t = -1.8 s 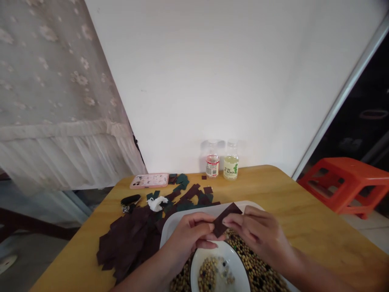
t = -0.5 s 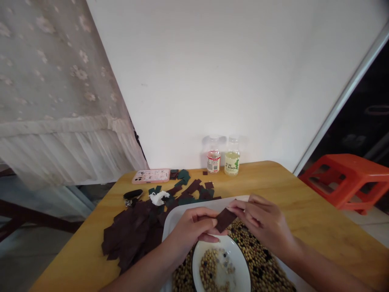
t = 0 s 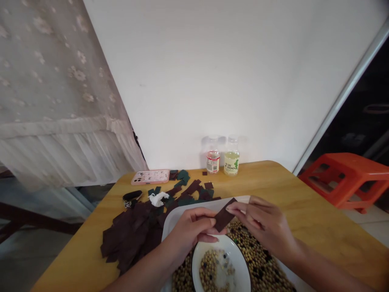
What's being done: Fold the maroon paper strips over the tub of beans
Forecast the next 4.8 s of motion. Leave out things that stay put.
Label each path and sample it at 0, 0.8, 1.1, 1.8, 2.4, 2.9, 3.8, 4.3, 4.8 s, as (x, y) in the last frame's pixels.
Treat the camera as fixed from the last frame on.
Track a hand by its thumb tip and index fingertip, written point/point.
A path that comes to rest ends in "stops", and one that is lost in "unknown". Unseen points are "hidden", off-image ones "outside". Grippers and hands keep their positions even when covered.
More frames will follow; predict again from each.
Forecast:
maroon paper strip: (225, 215) (224, 211) (222, 210) (213, 230) (211, 238) (214, 229) (217, 233) stops
left hand: (218, 219)/(220, 217) (216, 214)/(216, 212) (215, 214)/(216, 212) (208, 212)/(205, 200) (221, 219)/(214, 205) (218, 230)/(222, 212) (221, 236)/(228, 229) (221, 234)/(226, 230) (221, 235)/(226, 231)
right hand: (235, 212)/(235, 219) (236, 212)/(231, 211) (240, 204)/(253, 223) (229, 218)/(256, 223) (224, 233)/(253, 234) (226, 225)/(250, 237) (226, 228)/(239, 234) (229, 225)/(247, 236) (229, 223)/(250, 240)

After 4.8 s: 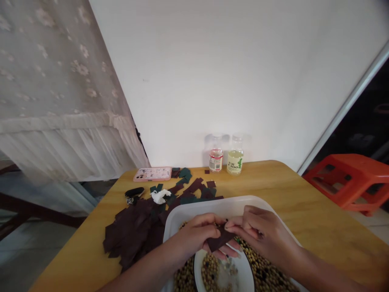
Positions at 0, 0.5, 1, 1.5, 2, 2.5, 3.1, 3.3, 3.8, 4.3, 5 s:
maroon paper strip: (221, 236) (223, 236) (222, 237) (222, 230) (220, 225) (220, 227) (219, 226) (219, 228) (219, 229) (220, 234) (220, 235)
left hand: (225, 235)/(230, 231) (225, 233)/(230, 231) (224, 235)/(228, 229) (226, 234)/(229, 228) (223, 227)/(226, 223) (223, 228)/(225, 224) (218, 229)/(223, 226) (218, 230)/(223, 226) (221, 229)/(226, 225) (222, 235)/(227, 230) (223, 238)/(228, 232)
right hand: (233, 224)/(255, 241) (235, 218)/(256, 238) (236, 221)/(250, 238) (233, 226)/(252, 245) (237, 217)/(259, 238) (236, 219)/(240, 229) (234, 220)/(233, 224) (235, 220)/(235, 227) (235, 218)/(254, 238) (232, 226)/(250, 237) (232, 230)/(253, 243)

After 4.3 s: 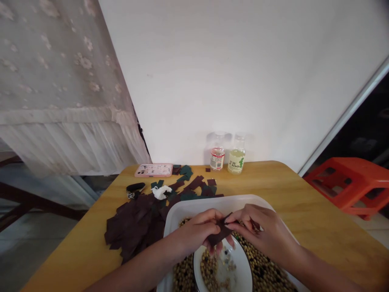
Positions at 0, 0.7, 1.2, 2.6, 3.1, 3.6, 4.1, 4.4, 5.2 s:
maroon paper strip: (221, 230) (220, 232) (212, 211) stops
left hand: (222, 231)/(227, 227) (223, 234)/(228, 229) (212, 212)/(215, 208) stops
right hand: (232, 223)/(250, 234) (232, 227)/(253, 240) (228, 266)/(228, 255) (232, 241)/(219, 231) (236, 239)/(225, 238) (245, 240)/(226, 237) (244, 241)/(227, 240) (244, 242)/(229, 242) (244, 243)/(231, 243)

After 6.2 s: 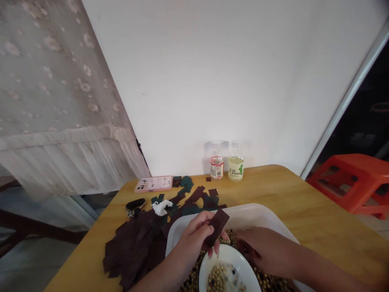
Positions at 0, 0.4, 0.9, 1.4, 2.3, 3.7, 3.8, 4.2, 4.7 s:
right hand: (250, 254)/(240, 254) (247, 246)/(243, 252) (249, 240)/(244, 242) unknown

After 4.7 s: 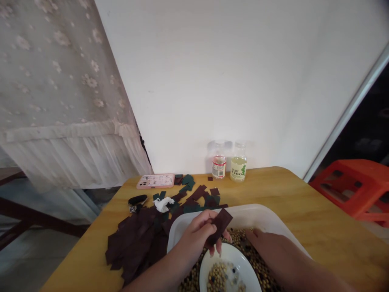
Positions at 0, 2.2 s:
maroon paper strip: (219, 225) (202, 188)
left hand: (219, 227)/(223, 224) (202, 191)/(200, 186)

